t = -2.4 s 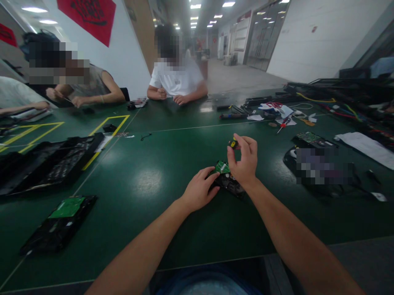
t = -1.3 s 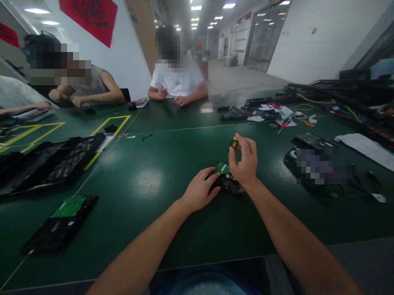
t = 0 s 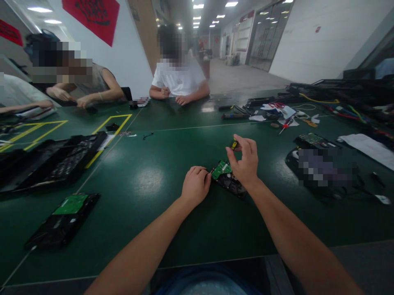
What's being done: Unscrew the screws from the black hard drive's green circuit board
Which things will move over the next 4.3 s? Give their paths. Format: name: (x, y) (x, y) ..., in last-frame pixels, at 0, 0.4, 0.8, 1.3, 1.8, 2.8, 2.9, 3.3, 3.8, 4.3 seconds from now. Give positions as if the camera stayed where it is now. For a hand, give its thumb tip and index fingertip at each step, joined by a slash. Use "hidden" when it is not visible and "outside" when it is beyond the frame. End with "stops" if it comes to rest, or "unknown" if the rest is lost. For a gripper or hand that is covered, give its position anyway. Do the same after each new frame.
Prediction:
black hard drive with green circuit board: (228, 177) (228, 177) (228, 177) (228, 177) (229, 177) (227, 175) (225, 175) (223, 174) (216, 171) (217, 168)
left hand: (210, 174)/(211, 175) (210, 174)/(211, 175) (210, 174)/(210, 175) (211, 174)/(211, 170) (231, 192)/(227, 175) (231, 195)/(226, 168) (220, 194)/(223, 166) (243, 189)/(227, 165) (227, 187)/(221, 162) (224, 182)/(222, 161)

